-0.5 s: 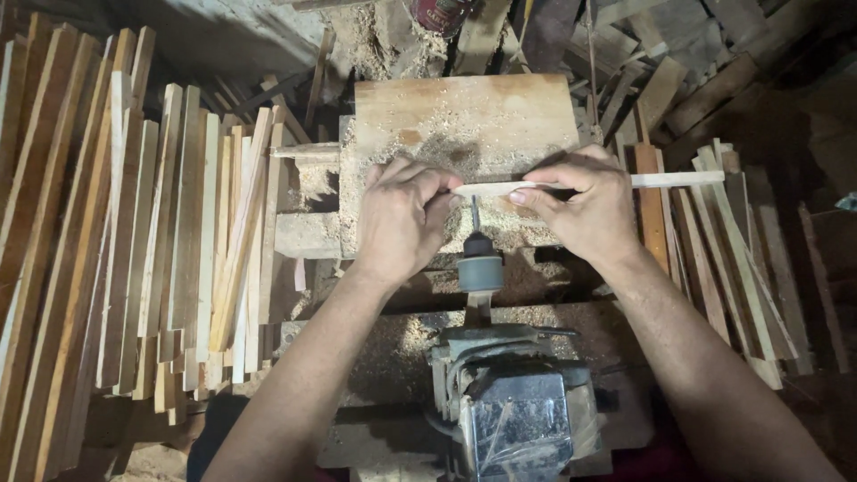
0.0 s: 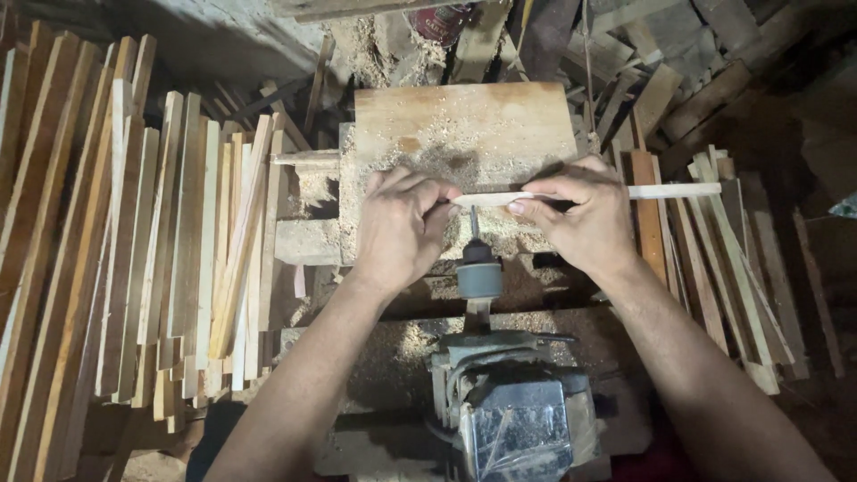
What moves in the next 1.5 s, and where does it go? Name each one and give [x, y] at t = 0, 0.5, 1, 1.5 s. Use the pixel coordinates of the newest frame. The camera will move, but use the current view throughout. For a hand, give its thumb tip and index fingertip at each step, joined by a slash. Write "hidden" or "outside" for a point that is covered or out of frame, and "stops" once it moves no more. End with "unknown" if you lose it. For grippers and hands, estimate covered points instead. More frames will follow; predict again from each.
thin pale wooden strip: [566, 195] [546, 181] [544, 188] [544, 195]
left hand: [450, 204]/[456, 202] [431, 201]/[439, 191] [431, 204]/[435, 194] [433, 206]/[437, 200]
right hand: [516, 203]/[526, 192] [515, 191]/[527, 172] [516, 197]/[529, 183] [518, 201]/[531, 190]

